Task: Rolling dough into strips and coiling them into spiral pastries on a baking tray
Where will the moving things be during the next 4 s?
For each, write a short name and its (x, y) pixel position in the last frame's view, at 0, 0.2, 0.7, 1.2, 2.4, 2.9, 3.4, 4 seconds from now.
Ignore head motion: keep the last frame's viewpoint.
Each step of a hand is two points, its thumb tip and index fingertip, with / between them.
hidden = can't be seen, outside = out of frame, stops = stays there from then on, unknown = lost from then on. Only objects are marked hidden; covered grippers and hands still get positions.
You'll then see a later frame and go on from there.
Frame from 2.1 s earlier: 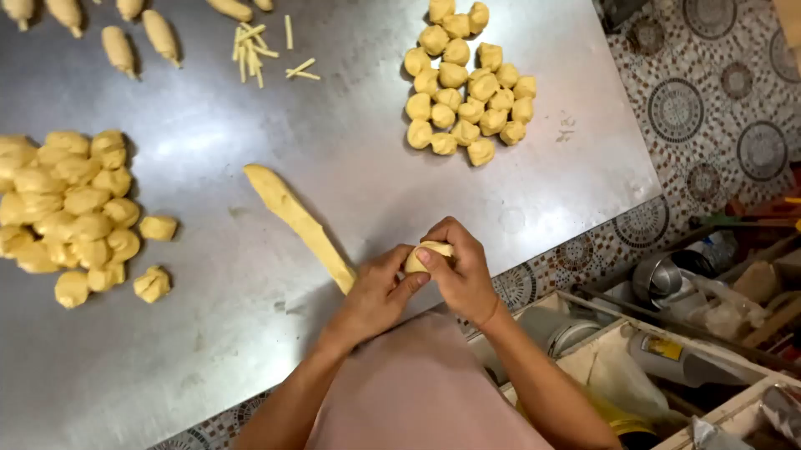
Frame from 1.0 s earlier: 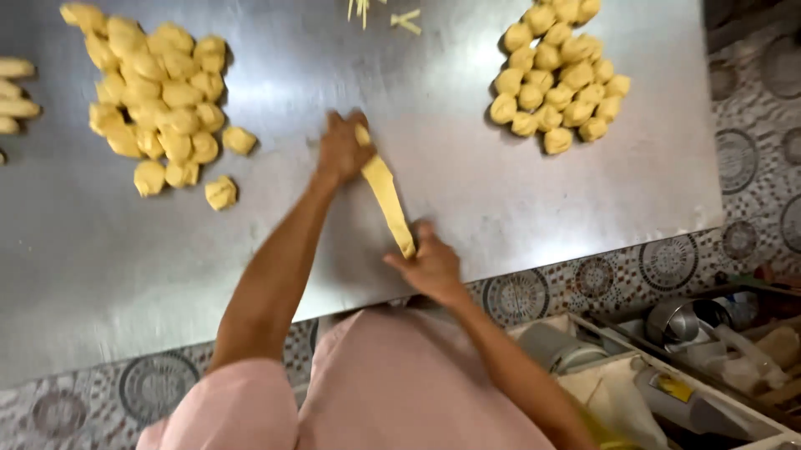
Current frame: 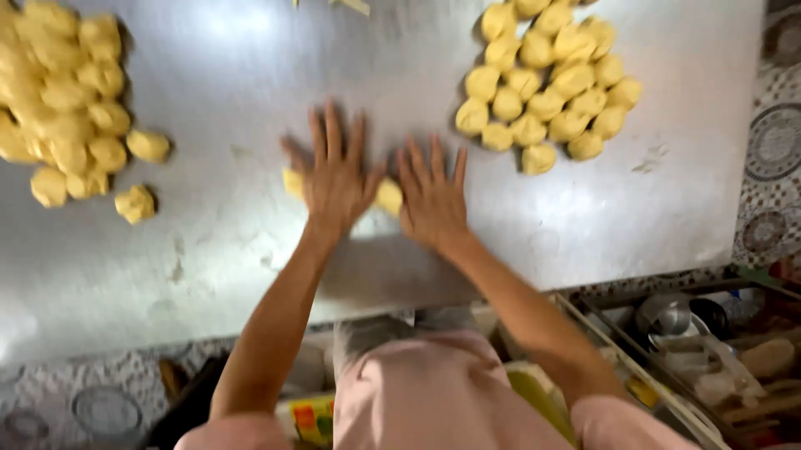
thick dough strip: (369, 191) (377, 216) (365, 279) (357, 348) (334, 270) (347, 338) (358, 308) (387, 258)
left hand: (385, 167)/(363, 116) (386, 217)/(384, 176) (428, 322)/(433, 293) (376, 347)/(380, 353) (340, 288)/(341, 219) (354, 345)/(353, 359) (356, 325)/(369, 304) (389, 285)/(403, 209)
right hand: (399, 198)/(399, 153) (413, 222)/(419, 178) (431, 310)/(440, 298) (376, 316)/(394, 333) (348, 273)/(392, 218) (367, 309)/(383, 316) (363, 304)/(388, 305) (461, 263)/(522, 220)

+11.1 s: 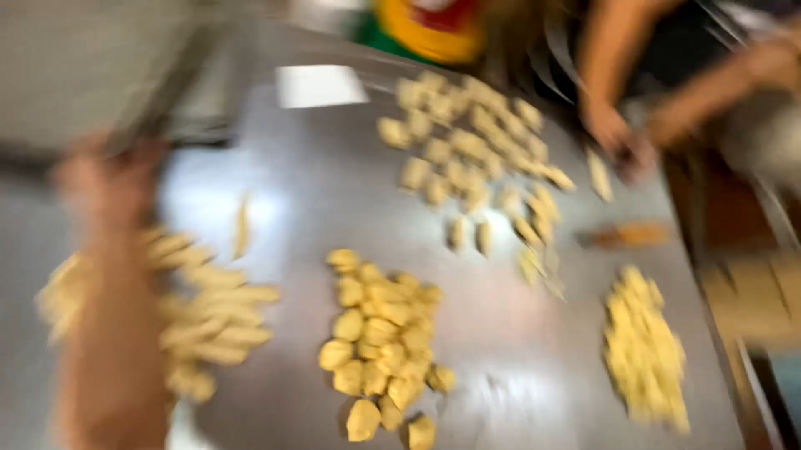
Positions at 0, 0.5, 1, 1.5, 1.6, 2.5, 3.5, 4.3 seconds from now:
metal baking tray: (113, 69) (369, 259) (605, 434) outside outside outside stops
yellow dough piece: (421, 432) (421, 432) (421, 432) (421, 432) (421, 432) hidden outside outside

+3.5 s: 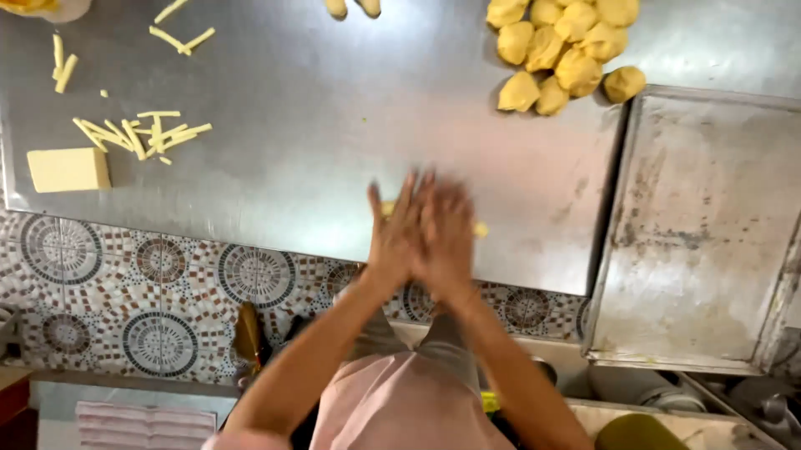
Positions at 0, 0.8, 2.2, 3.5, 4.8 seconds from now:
yellow dough piece: (432, 219) (432, 189) (433, 206) (533, 283) (685, 117)
left hand: (432, 238)/(444, 189) (416, 190)/(417, 142) (408, 217)/(392, 169) (509, 281)/(513, 282) (621, 96)/(640, 67)
right hand: (409, 235)/(429, 183) (456, 208)/(486, 159) (420, 228)/(457, 180) (677, 346)/(670, 354) (723, 137)/(756, 111)

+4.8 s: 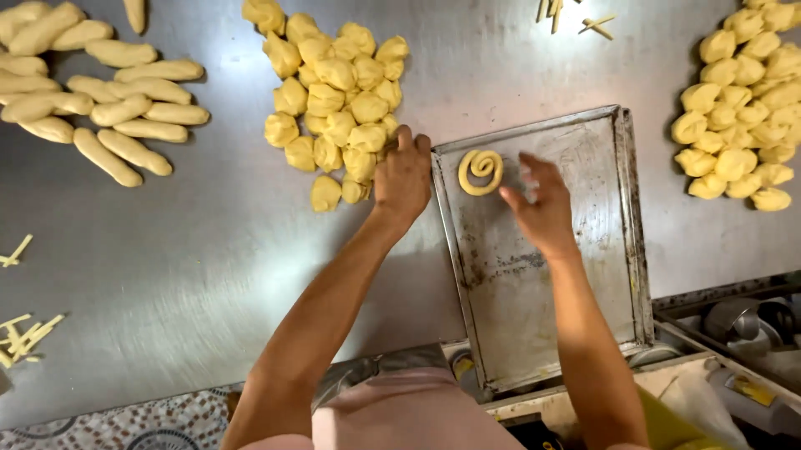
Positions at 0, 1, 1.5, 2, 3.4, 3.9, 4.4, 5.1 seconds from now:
yellow dough piece: hidden (296, 365) (288, 362) (267, 307) (301, 331) (300, 325) (292, 329) outside
yellow dough piece: (325, 193) (296, 222) (307, 192) stops
left hand: (414, 177)/(417, 150) (284, 272)/(245, 232) outside/(144, 430) (182, 447)/(166, 422) (311, 384)/(312, 352) (260, 345)/(242, 308) (235, 356)/(215, 320) (146, 338)/(149, 331)
right hand: (497, 193)/(517, 160) (287, 389)/(284, 354) (274, 400)/(269, 355) (233, 322)/(225, 283) (303, 379)/(307, 349) (334, 353)/(357, 304) (336, 345)/(366, 301) outside

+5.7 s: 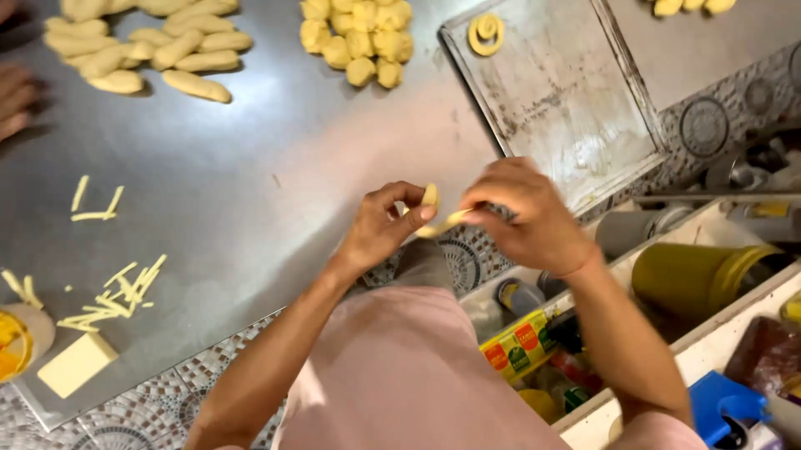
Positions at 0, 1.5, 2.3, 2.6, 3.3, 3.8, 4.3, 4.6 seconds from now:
yellow dough piece: (434, 222) (533, 2) stops
yellow dough piece: (360, 71) (398, 198) (344, 162) (354, 210) (366, 217) (392, 225) (389, 213) (367, 154)
left hand: (436, 206)/(432, 200) (408, 198)/(394, 183) (316, 335)/(311, 323) (296, 339)/(291, 328) (364, 260)/(349, 227) (393, 255)/(391, 223) (375, 227)/(350, 198) (328, 125)/(288, 99)
right hand: (464, 206)/(459, 204) (412, 208)/(399, 183) (302, 176)/(303, 118) (333, 251)/(326, 199) (379, 242)/(372, 203) (406, 246)/(395, 221) (409, 222)/(408, 176) (385, 124)/(407, 69)

